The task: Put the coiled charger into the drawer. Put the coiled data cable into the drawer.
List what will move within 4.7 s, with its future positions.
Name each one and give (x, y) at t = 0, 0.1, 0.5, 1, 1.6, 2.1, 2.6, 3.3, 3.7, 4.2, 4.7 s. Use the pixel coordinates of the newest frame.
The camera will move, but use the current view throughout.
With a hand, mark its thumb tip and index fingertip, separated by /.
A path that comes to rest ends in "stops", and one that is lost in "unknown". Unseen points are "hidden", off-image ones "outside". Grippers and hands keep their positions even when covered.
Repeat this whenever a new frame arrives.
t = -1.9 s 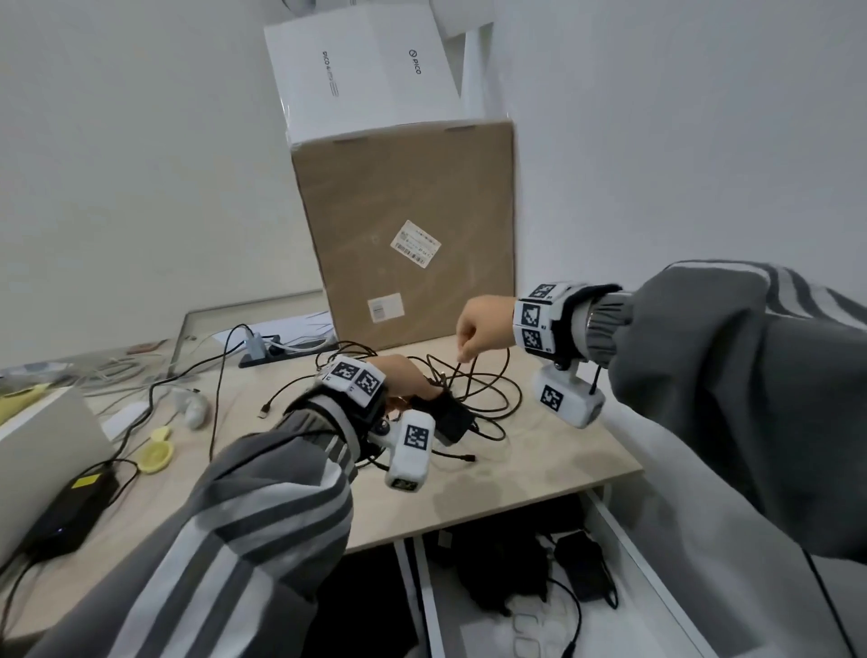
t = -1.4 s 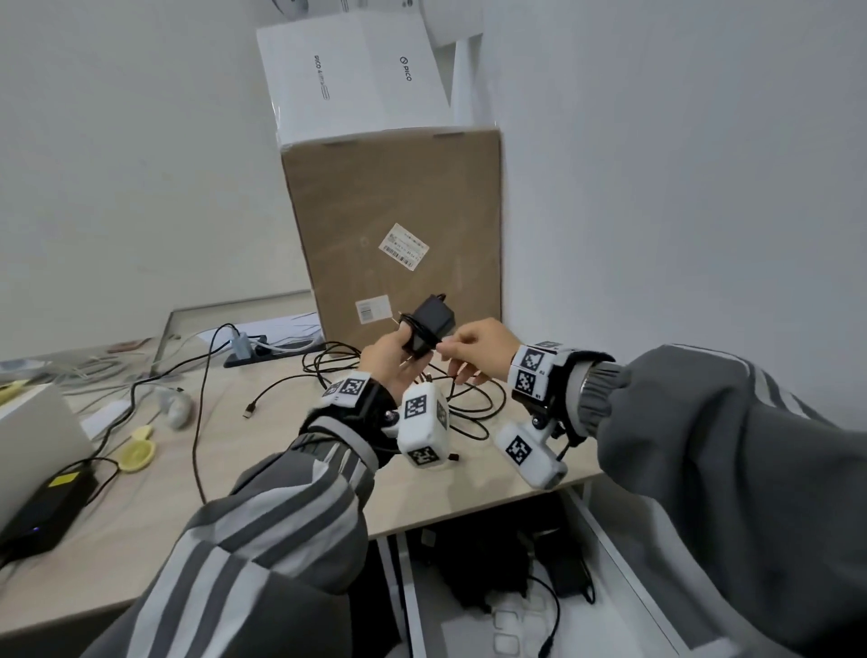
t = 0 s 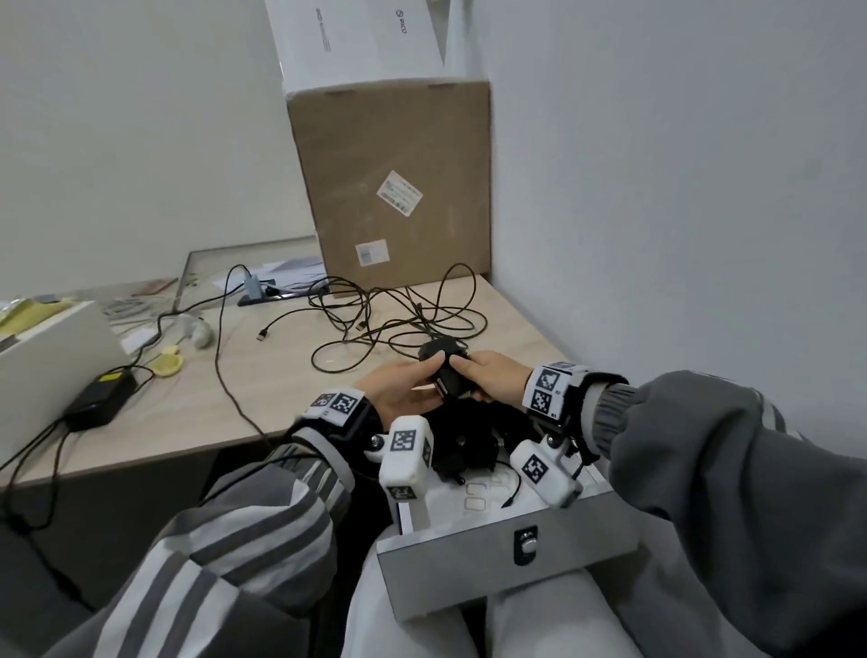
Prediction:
black charger with wrapped cord: (446, 366) (438, 376) (406, 430) (420, 444) hidden hidden (416, 466) stops
black data cable: (436, 315) (436, 315) (436, 315) (436, 315) (436, 315) (436, 315) (436, 315) (426, 313) (441, 295) (428, 304) (432, 309)
left hand: (444, 356)/(450, 368) (439, 366)/(440, 379) (406, 417)/(395, 435) (421, 441)/(405, 446) (432, 456)/(422, 449) (403, 415)/(401, 419) (354, 325)/(359, 324) (374, 304)/(378, 314) (309, 292)/(316, 303) (316, 289)/(312, 295) (411, 308)/(411, 314)
right hand: (448, 355)/(458, 384) (439, 365)/(451, 398) (462, 452)/(474, 474) (480, 502)/(495, 519) (481, 511)/(494, 530) (460, 459)/(465, 470) (429, 308)/(426, 312) (441, 301)/(451, 303) (466, 267)/(477, 279) (443, 267)/(447, 273) (434, 263)/(441, 270)

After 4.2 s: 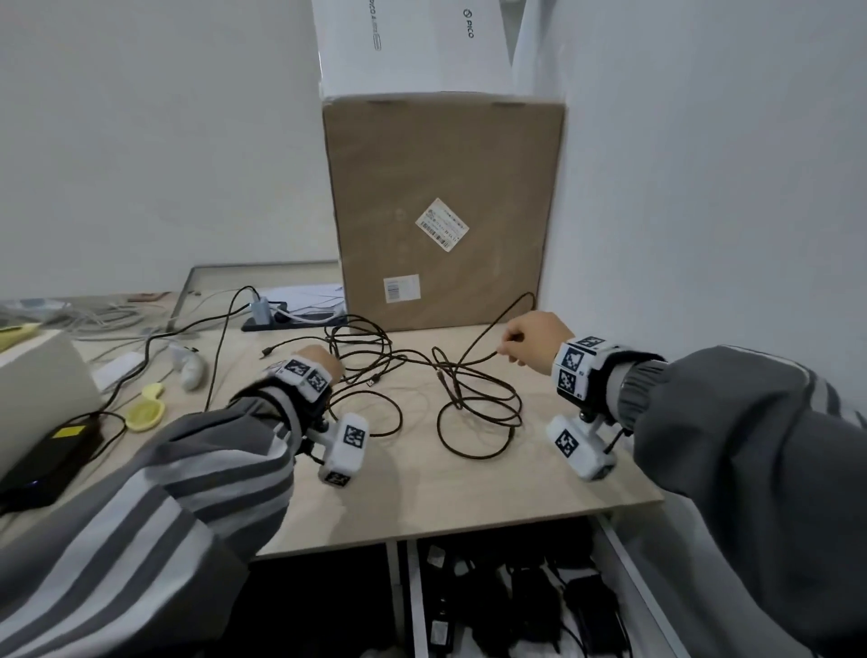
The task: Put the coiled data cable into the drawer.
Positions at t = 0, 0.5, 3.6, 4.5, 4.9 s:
black data cable: (477, 393) (480, 399) (517, 330) (539, 235) (508, 93)
black data cable: (359, 353) (354, 359) (388, 358) (450, 391) (424, 328)
left hand: (335, 351)/(328, 355) (450, 386)/(448, 389) (300, 368)/(291, 369) (426, 247)/(432, 257) (384, 119)/(387, 119)
right hand: (499, 345)/(505, 354) (491, 342)/(499, 352) (613, 274)/(608, 290) (653, 188)/(639, 199) (652, 33)/(648, 38)

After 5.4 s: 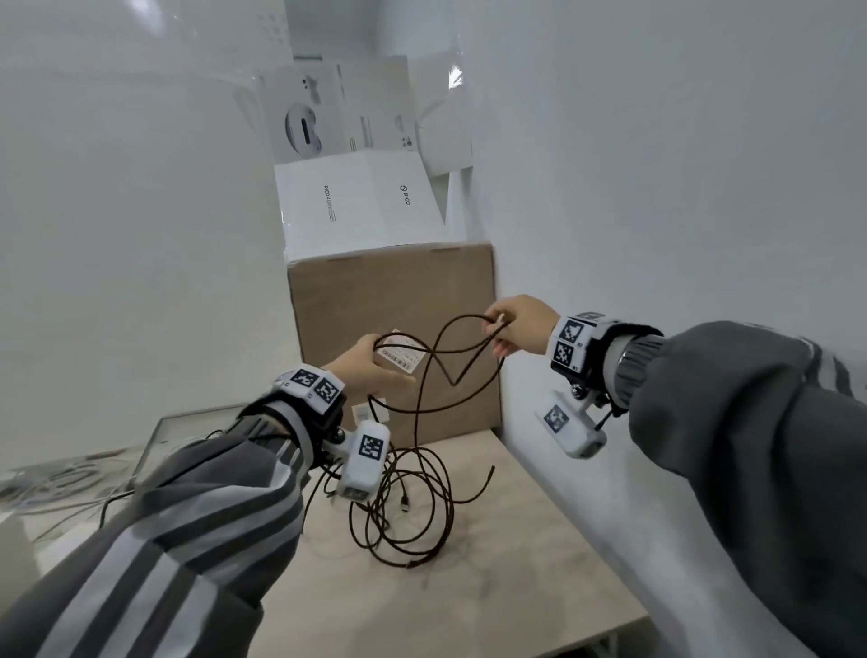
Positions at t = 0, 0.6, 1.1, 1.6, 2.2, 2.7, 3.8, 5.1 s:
black data cable: (436, 364) (464, 377) (445, 401) (421, 369) (332, 331) (304, 306) (311, 315) (427, 405)
black data cable: (402, 506) (412, 519) (421, 517) (398, 511) (390, 485) (395, 477) (423, 504) (423, 504)
left hand: (413, 382)/(390, 348) (471, 398)/(443, 372) (409, 415)/(401, 411) (381, 354)/(385, 375) (279, 332)/(291, 349) (248, 316)/(262, 333) (250, 332)/(266, 353) (396, 403)/(415, 418)
right hand: (491, 328)/(485, 333) (483, 327)/(479, 336) (472, 358)/(470, 370) (459, 491)/(474, 485) (496, 488)/(492, 494) (485, 443)/(489, 453) (497, 340)/(500, 359) (464, 417)/(466, 429)

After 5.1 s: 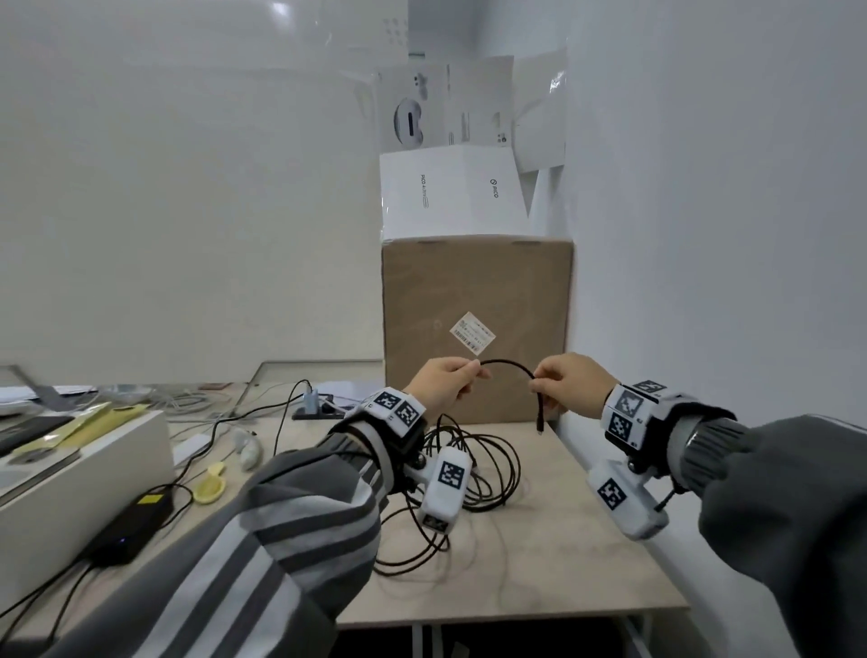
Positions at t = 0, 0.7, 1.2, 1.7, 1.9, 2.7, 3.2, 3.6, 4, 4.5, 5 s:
black data cable: (501, 369) (541, 394) (518, 440) (502, 414) (503, 431) (525, 352) (534, 421) (550, 339) (531, 374) (551, 398) (545, 419)
left hand: (475, 363)/(489, 378) (510, 399)/(518, 419) (505, 400)/(503, 403) (486, 362)/(504, 403) (513, 376)/(509, 413) (480, 314)/(500, 341) (540, 366)/(548, 410) (548, 359)/(536, 391) (498, 352)/(513, 373) (529, 371)/(539, 398) (521, 382)/(524, 417)
right hand: (533, 385)/(534, 394) (548, 421)/(546, 439) (540, 420)/(530, 437) (529, 431)/(529, 444) (517, 401)/(509, 367) (542, 383)/(535, 395) (548, 389)/(560, 410) (573, 369)/(583, 383) (547, 401)/(564, 399) (589, 379)/(575, 402) (562, 436)/(581, 389)

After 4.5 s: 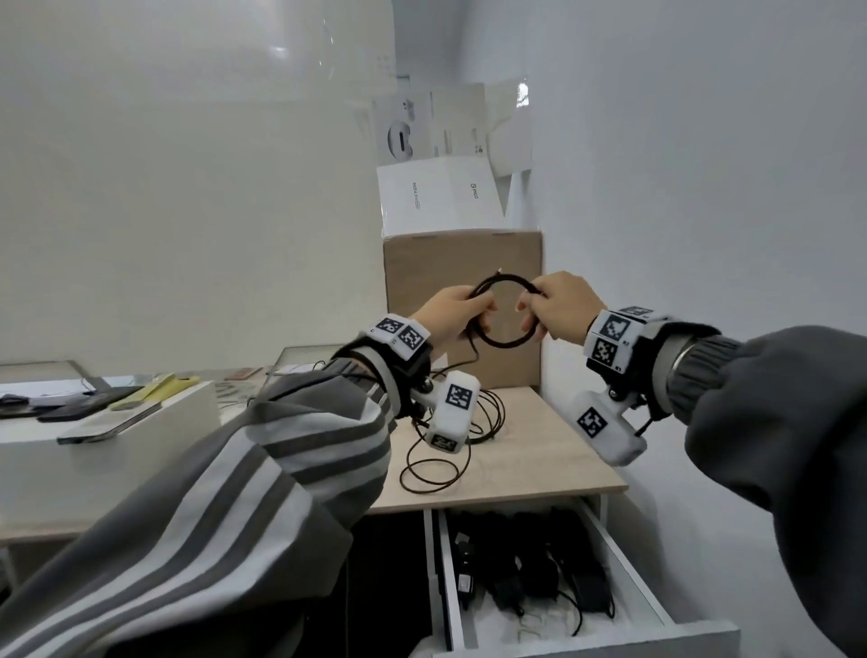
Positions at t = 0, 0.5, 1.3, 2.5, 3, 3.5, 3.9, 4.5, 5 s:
black data cable: (504, 311) (502, 326) (504, 308) (509, 346) (507, 390) (505, 340) (513, 364) (519, 336) (526, 328)
left hand: (490, 295)/(496, 309) (486, 303)/(488, 321) (485, 306)/(493, 311) (495, 330)/(502, 346) (508, 367)/(502, 376) (481, 329)/(491, 341) (508, 318)/(508, 342) (493, 315)/(514, 355) (534, 343)/(515, 375)
right hand: (526, 297)/(520, 313) (513, 335)/(526, 309) (520, 325)/(511, 332) (511, 364)/(521, 387) (527, 352)/(517, 350) (520, 350)/(516, 357) (526, 374)/(524, 386) (541, 329)/(537, 345) (541, 344)/(533, 354)

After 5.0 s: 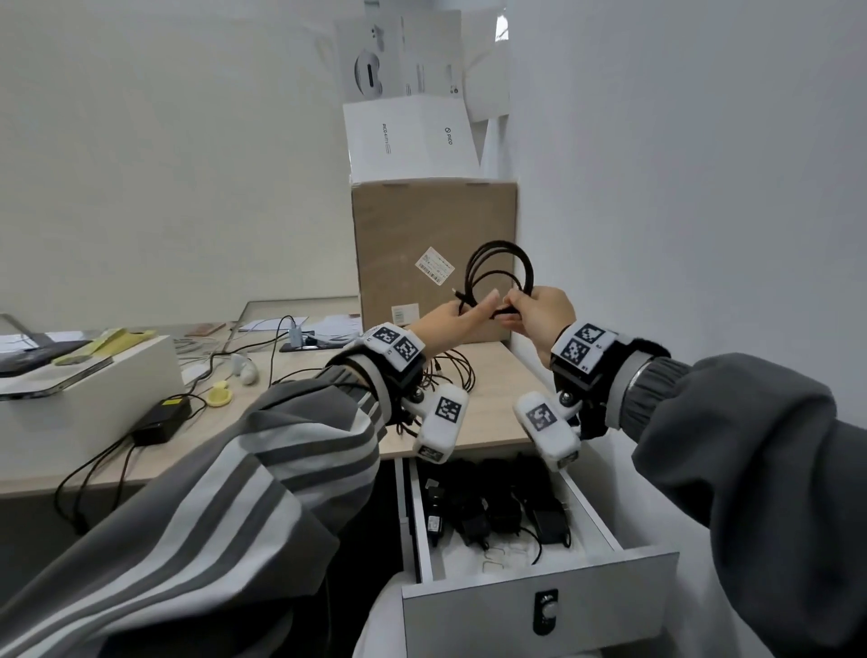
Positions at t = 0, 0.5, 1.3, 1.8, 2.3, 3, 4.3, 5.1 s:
black data cable: (499, 277) (483, 312) (484, 381) (479, 388) (487, 415) (498, 394) (542, 363) (525, 371)
left hand: (507, 291)/(486, 324) (477, 298)/(480, 306) (492, 364)/(480, 375) (468, 377)/(477, 385) (480, 397)/(488, 409) (501, 386)/(499, 390) (408, 370)/(409, 375) (501, 366)/(500, 374)
right hand: (513, 293)/(505, 304) (487, 330)/(496, 322) (500, 371)/(502, 384) (491, 391)/(490, 399) (501, 396)/(496, 376) (512, 385)/(508, 393) (557, 374)/(552, 375) (538, 376)/(532, 376)

